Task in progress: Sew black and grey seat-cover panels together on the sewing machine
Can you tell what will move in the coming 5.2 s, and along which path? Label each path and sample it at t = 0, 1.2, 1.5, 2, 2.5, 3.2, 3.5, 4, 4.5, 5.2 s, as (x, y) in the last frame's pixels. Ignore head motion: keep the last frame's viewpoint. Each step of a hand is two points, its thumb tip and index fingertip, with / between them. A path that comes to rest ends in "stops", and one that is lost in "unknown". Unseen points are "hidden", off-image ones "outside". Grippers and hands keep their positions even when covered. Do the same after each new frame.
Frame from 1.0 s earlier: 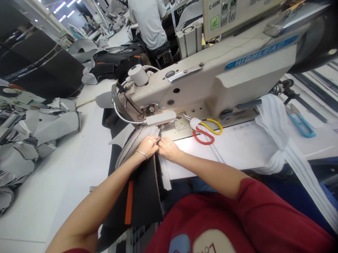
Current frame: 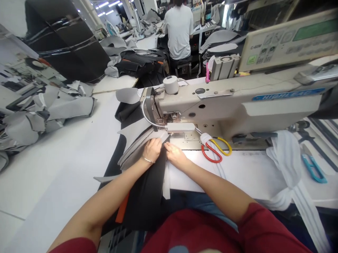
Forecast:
black and grey seat cover with orange stripe: (137, 160) (137, 158) (139, 157) (140, 154) (141, 155) (136, 155) (136, 153) (137, 147) (137, 141) (140, 141)
left hand: (160, 144)/(164, 143) (139, 160)/(148, 153) (149, 163)/(154, 159) (160, 168)/(163, 169) (164, 170)/(163, 169) (163, 169)/(166, 170) (165, 162)/(167, 163) (166, 150)/(169, 150) (168, 139)/(169, 139) (162, 157)/(167, 157)
right hand: (166, 154)/(165, 151) (164, 162)/(164, 164) (153, 190)/(156, 185) (151, 191)/(151, 187) (151, 193)/(151, 187) (166, 190)/(167, 186) (168, 181)/(167, 177) (171, 161)/(168, 162) (171, 149)/(170, 151) (165, 172)/(163, 169)

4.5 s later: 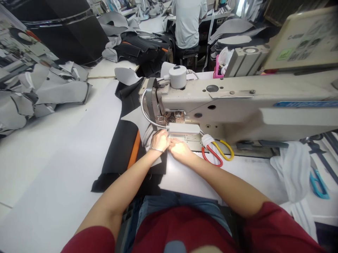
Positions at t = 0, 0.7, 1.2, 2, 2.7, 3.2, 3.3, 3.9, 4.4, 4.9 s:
black and grey seat cover with orange stripe: (134, 137) (137, 138) (136, 138) (138, 138) (137, 138) (136, 137) (136, 137) (136, 133) (136, 128) (136, 124)
left hand: (167, 137)/(168, 137) (159, 156)/(165, 156) (161, 154)/(164, 152) (162, 153)/(162, 154) (167, 157)/(164, 155) (161, 155)/(163, 155) (161, 155)/(163, 155) (163, 154)/(164, 154) (165, 142)/(167, 142) (166, 139)/(168, 138)
right hand: (170, 148)/(168, 150) (162, 173)/(159, 169) (168, 167)/(166, 168) (163, 162)/(165, 170) (164, 177)/(162, 176) (168, 162)/(165, 156) (168, 163)/(165, 156) (166, 163)/(167, 161) (164, 155)/(164, 151) (163, 154)/(164, 147)

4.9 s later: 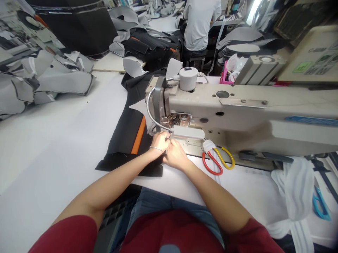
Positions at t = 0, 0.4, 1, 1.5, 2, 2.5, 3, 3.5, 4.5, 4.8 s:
black and grey seat cover with orange stripe: (137, 122) (137, 120) (138, 117) (140, 115) (140, 115) (143, 109) (143, 104) (148, 105) (63, 188) (66, 191)
left hand: (167, 140)/(169, 140) (168, 141)/(169, 139) (168, 141)/(169, 143) (164, 147)/(166, 148) unknown
right hand: (162, 155)/(164, 149) (166, 151)/(166, 152) (158, 160)/(155, 157) (151, 163)/(150, 161) (152, 163)/(149, 160) (155, 151)/(151, 146) (157, 149)/(153, 141) (158, 148)/(154, 146) (143, 146)/(138, 140) (136, 147)/(136, 147)

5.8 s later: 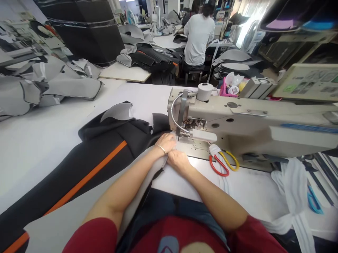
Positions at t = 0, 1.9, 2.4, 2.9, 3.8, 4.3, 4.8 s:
black and grey seat cover with orange stripe: (98, 184) (79, 212) (79, 212) (79, 212) (102, 171) (98, 171) (98, 170)
white fabric strip: hidden hidden (185, 177) (176, 191) (183, 175) (187, 173) (182, 172)

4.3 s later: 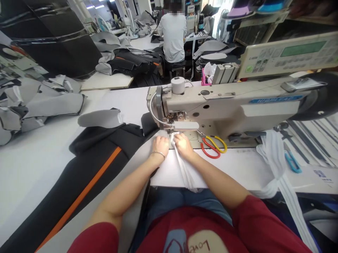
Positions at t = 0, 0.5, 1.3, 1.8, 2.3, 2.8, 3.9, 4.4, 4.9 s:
black and grey seat cover with orange stripe: (98, 183) (97, 182) (99, 187) (101, 185) (102, 187) (104, 188) (109, 187) (111, 185) (109, 185)
white fabric strip: (183, 164) (178, 165) (179, 165) (178, 165) (179, 167) (175, 168) stops
left hand: (165, 143)/(168, 141) (162, 142)/(168, 140) (165, 145)/(170, 141) (167, 143)/(170, 139) (158, 153)/(162, 154) (165, 155)/(166, 156) (167, 149)/(169, 148) (166, 148)/(168, 146) (162, 151)/(163, 150)
right hand: (175, 141)/(172, 141) (170, 145)/(169, 143) (171, 141)/(168, 138) (171, 141)/(168, 135) (173, 155)/(169, 155) (172, 159)/(166, 159) (172, 145)/(167, 142) (174, 146)/(169, 142) (172, 157)/(169, 158)

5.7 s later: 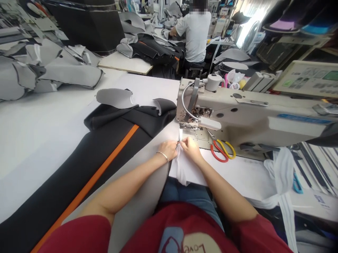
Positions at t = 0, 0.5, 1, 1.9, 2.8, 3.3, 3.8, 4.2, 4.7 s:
black and grey seat cover with orange stripe: (112, 164) (112, 164) (115, 162) (127, 158) (127, 166) (127, 174) (128, 161) (138, 143) hidden
white fabric strip: (181, 162) (177, 161) (179, 158) (188, 155) (186, 176) stops
left hand: (175, 149)/(177, 147) (176, 149)/(177, 148) (174, 149)/(177, 148) (180, 135)/(181, 136) (170, 138)/(172, 133) (156, 143)/(152, 145) (149, 125)/(146, 125) (160, 110)/(156, 113) (179, 149)/(180, 135)
right hand: (183, 144)/(182, 144) (177, 142)/(177, 145) (183, 147)/(177, 144) (185, 137)/(180, 133) unknown

